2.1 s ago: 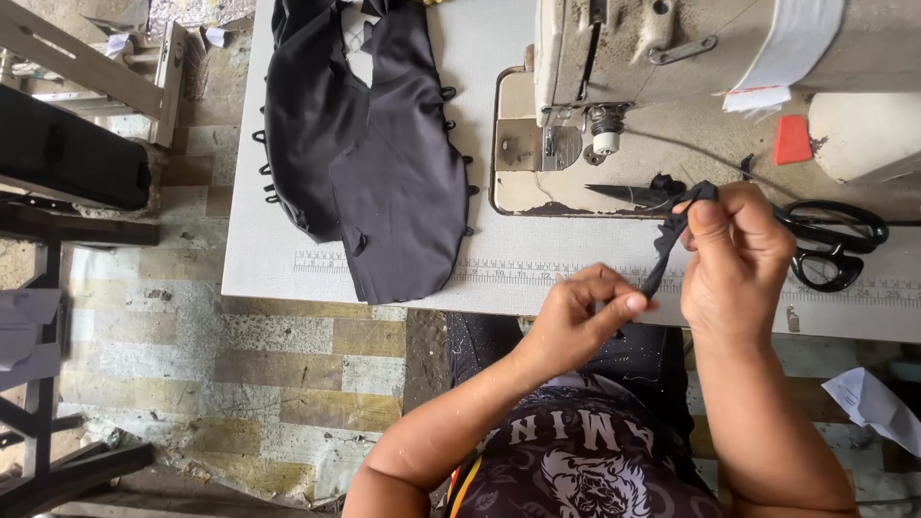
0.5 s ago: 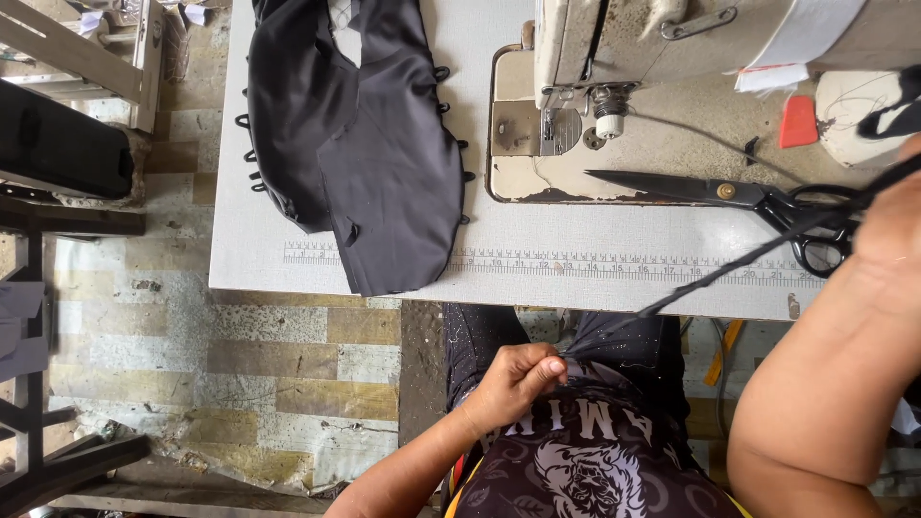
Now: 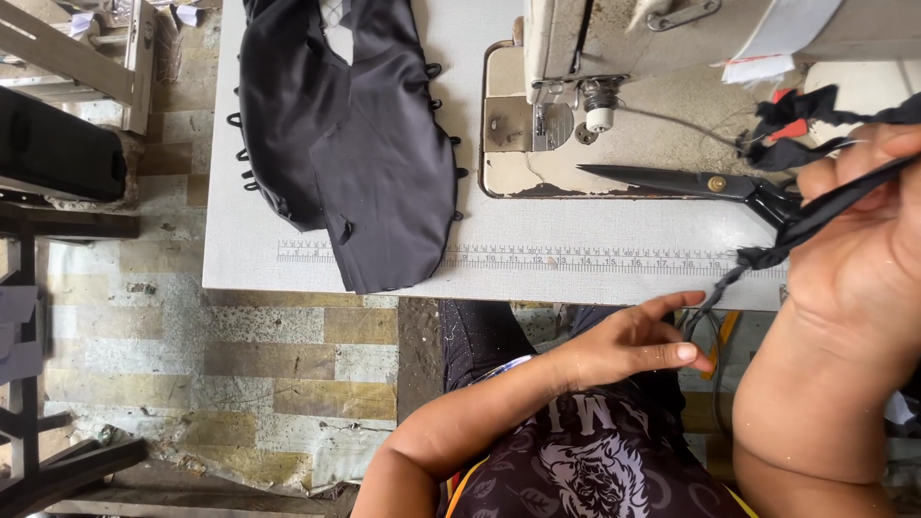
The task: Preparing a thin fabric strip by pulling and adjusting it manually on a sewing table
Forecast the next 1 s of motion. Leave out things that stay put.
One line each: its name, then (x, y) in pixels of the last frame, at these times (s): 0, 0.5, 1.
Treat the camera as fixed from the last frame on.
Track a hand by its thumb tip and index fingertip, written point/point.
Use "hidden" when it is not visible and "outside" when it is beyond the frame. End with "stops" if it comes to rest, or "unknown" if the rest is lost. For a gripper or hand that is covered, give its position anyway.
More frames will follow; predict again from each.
thin black fabric strip: (806, 224) (755, 247) (719, 226)
left hand: (688, 356)/(709, 306) (638, 315)/(635, 354) (525, 362)/(510, 381)

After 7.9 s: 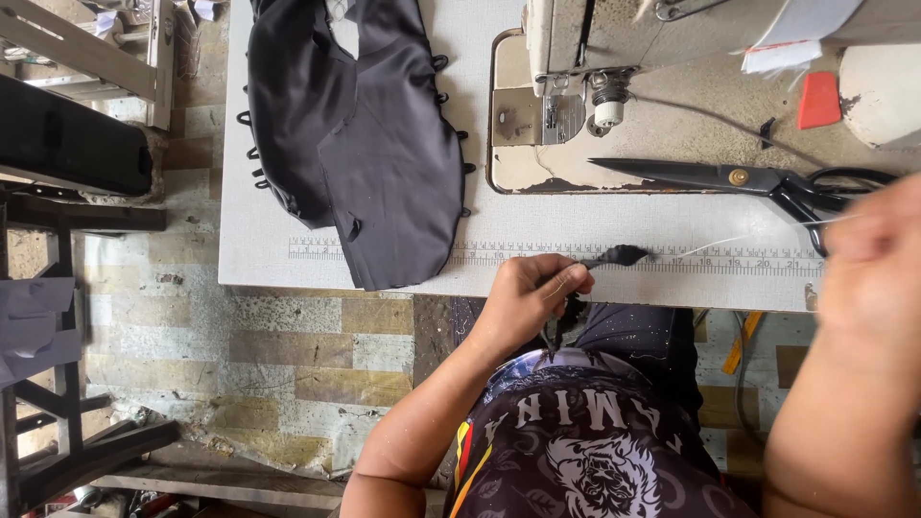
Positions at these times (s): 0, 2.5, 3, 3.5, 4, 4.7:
thin black fabric strip: (602, 260) (697, 288) (654, 273) (651, 276) (629, 273) (665, 272)
left hand: (585, 270)/(592, 284) (639, 304)/(641, 296) (595, 292)/(606, 276) (601, 288)/(605, 294) (618, 284)/(630, 302) (639, 311)/(639, 327)

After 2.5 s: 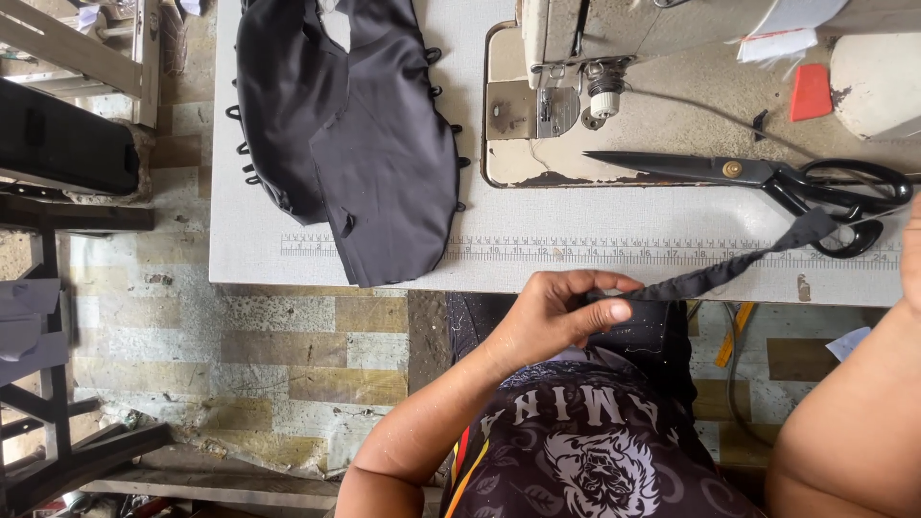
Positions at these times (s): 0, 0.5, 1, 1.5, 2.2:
thin black fabric strip: (688, 285) (645, 270) (643, 273) (620, 271) (657, 269)
left hand: (630, 301)/(633, 294) (587, 290)/(598, 274) (594, 286)/(597, 292) (610, 282)/(621, 300) (631, 309)/(631, 325)

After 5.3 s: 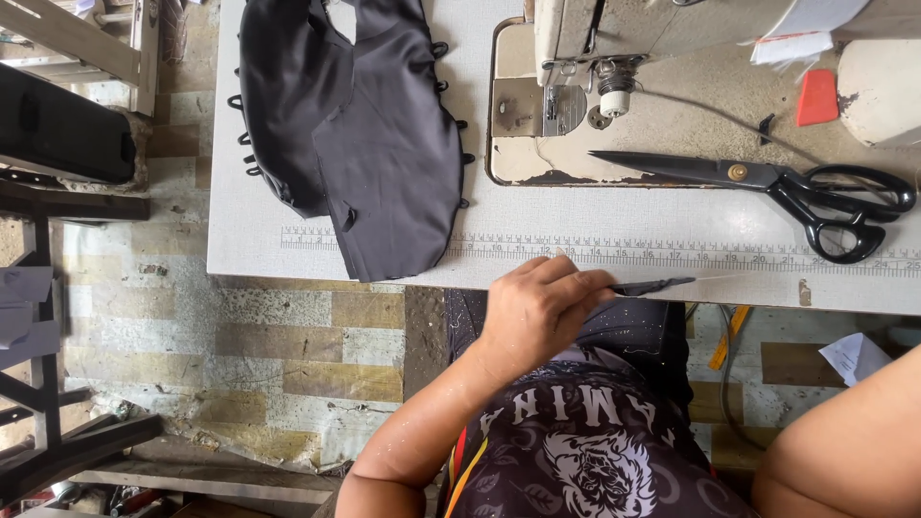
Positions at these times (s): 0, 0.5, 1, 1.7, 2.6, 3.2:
thin black fabric strip: (633, 289) (614, 282) (596, 259) (627, 273) (656, 280) (692, 279)
left hand: (607, 287)/(608, 277) (579, 279)/(600, 276) (569, 262)/(579, 258) (615, 300)/(624, 277) (633, 336)/(622, 267) (608, 347)/(595, 340)

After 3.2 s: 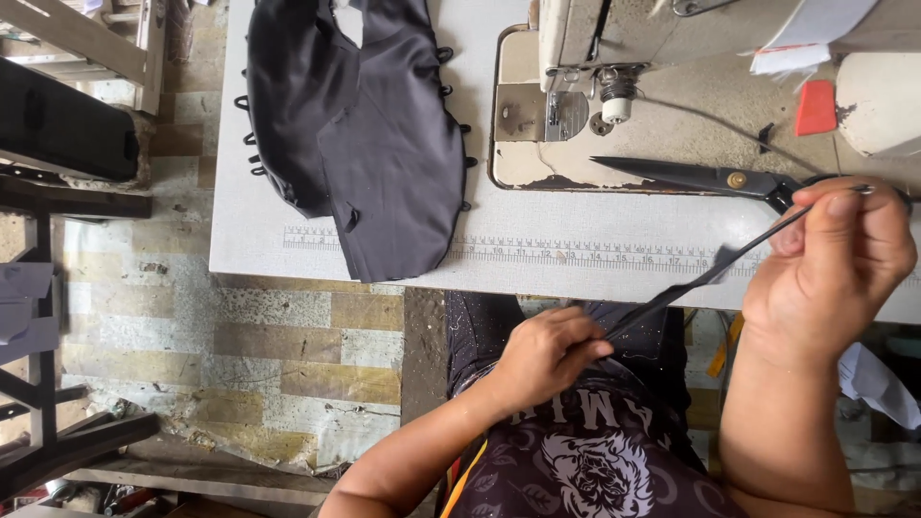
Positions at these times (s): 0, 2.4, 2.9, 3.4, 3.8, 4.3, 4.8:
thin black fabric strip: (698, 282) (783, 282) (740, 285) (592, 306) (632, 263) (636, 282) (613, 257)
left hand: (613, 349)/(599, 342) (685, 321)/(687, 341) (556, 349)/(535, 361) (553, 283)/(565, 334) (609, 283)/(624, 281) (597, 269)/(601, 257) (575, 255)/(571, 259)

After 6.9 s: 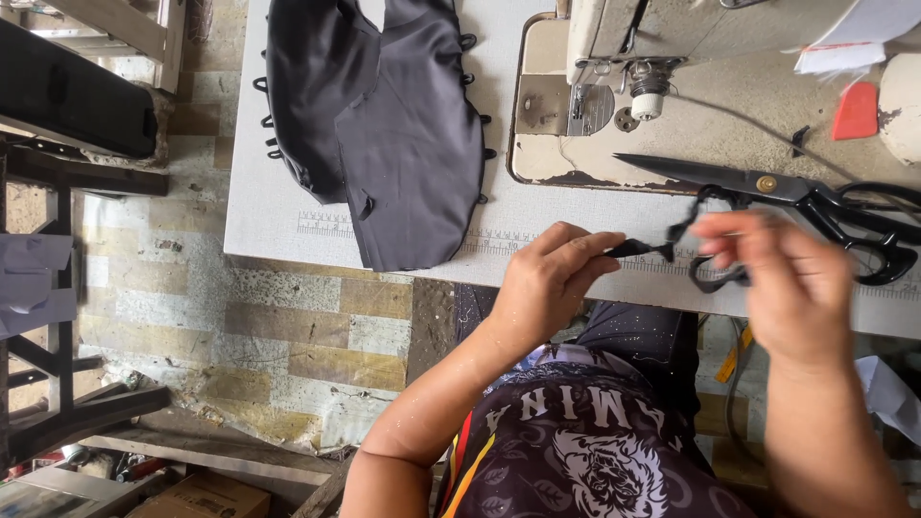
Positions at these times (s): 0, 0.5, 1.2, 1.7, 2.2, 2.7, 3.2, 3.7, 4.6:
thin black fabric strip: (671, 242) (679, 246) (728, 267) (690, 268) (670, 270) (705, 269) (651, 207) (626, 238) (670, 270)
left hand: (614, 265)/(619, 234) (516, 249)/(513, 239) (679, 302)/(707, 251) (647, 315)/(665, 332) (590, 323)/(590, 344) (629, 312)/(632, 335) (597, 248)/(608, 276) (626, 267)/(635, 294) (621, 305)/(636, 312)

